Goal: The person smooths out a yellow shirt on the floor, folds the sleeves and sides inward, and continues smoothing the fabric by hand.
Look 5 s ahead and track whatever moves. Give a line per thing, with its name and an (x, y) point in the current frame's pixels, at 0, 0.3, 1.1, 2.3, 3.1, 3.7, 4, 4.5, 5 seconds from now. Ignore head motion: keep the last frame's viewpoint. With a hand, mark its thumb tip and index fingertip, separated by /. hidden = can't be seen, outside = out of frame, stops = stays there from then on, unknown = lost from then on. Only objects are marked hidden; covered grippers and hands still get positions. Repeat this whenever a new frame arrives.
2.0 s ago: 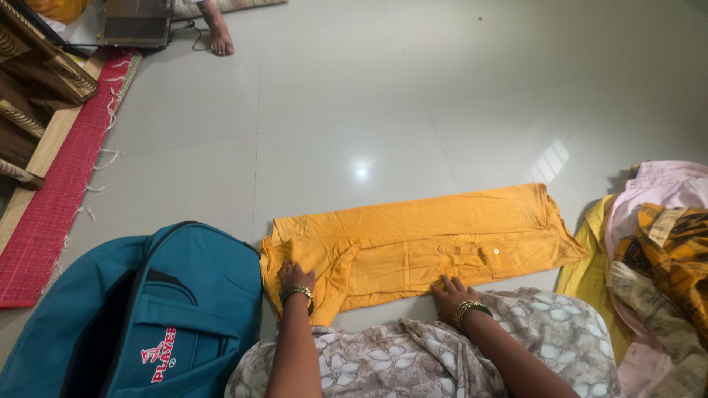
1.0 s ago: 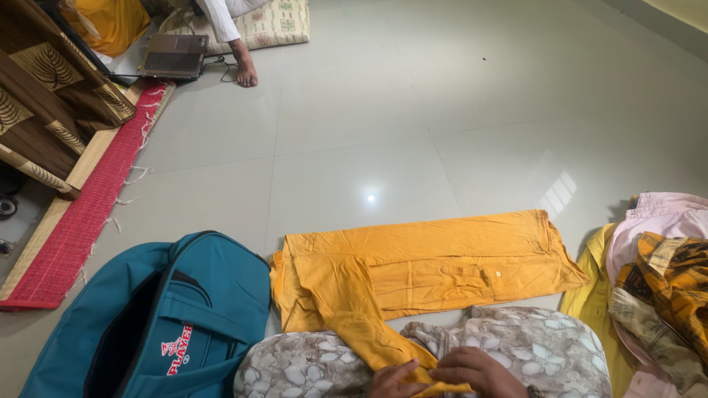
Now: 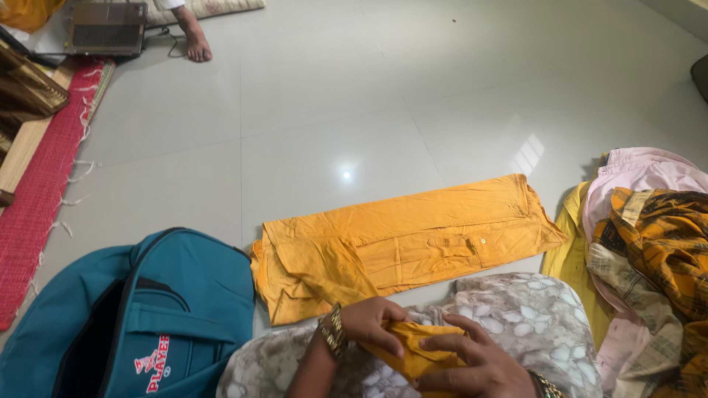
orange-yellow long-sleeved shirt: (404, 243) (398, 245) (402, 240) (399, 241) (393, 247) stops
left hand: (400, 348)/(403, 337) (396, 370)/(391, 360) (299, 286)/(303, 291) (277, 244)/(270, 249) (274, 244)/(267, 244) (269, 240)/(259, 246) (282, 236)/(273, 255) (269, 224)/(265, 234) (267, 226)/(261, 230)
right hand: outside/(432, 387) (456, 392)/(454, 365) (410, 350)/(402, 345) (464, 198)/(459, 200) (451, 217)/(464, 207) (457, 214)/(454, 207) (451, 214)/(451, 209) (449, 210)/(448, 201) (444, 223)/(448, 209)

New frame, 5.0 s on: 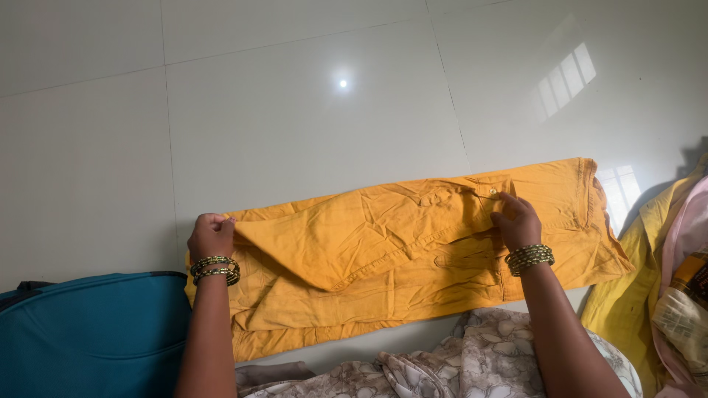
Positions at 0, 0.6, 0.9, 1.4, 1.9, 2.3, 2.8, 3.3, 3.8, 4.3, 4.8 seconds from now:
orange-yellow long-sleeved shirt: (412, 252) (417, 249) (418, 249) (424, 249) (418, 246) (415, 246) (409, 248) (397, 242) (406, 239) (394, 240) (411, 244)
left hand: (232, 217)/(224, 223) (259, 220)/(257, 239) (249, 221)/(239, 226) (296, 217)/(292, 208) (328, 236)/(310, 208) (271, 233)/(238, 214) (369, 243)/(352, 213) (371, 266)/(354, 232) (350, 261)/(353, 255) (370, 297)/(356, 257) (370, 314)/(360, 277)
right hand: (492, 216)/(503, 194) (479, 222)/(482, 203) (476, 226)/(480, 203) (475, 228)/(479, 203) (472, 229)/(475, 202) (471, 228)/(476, 203) (474, 225)/(481, 201) (515, 198)/(523, 193) (518, 204)/(531, 192) (513, 245)/(519, 228) (500, 215)/(503, 200)

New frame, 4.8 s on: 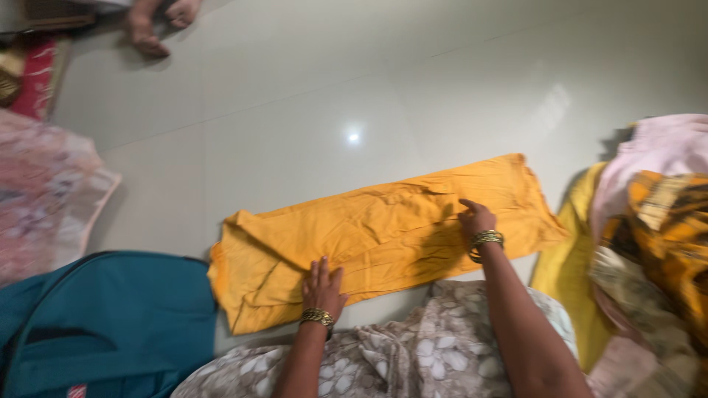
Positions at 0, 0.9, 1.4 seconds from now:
left hand: (348, 297)/(339, 267) (369, 257)/(365, 243) (319, 221)/(297, 208)
right hand: (460, 214)/(461, 200) (391, 212)/(394, 186) (381, 215)/(386, 191)

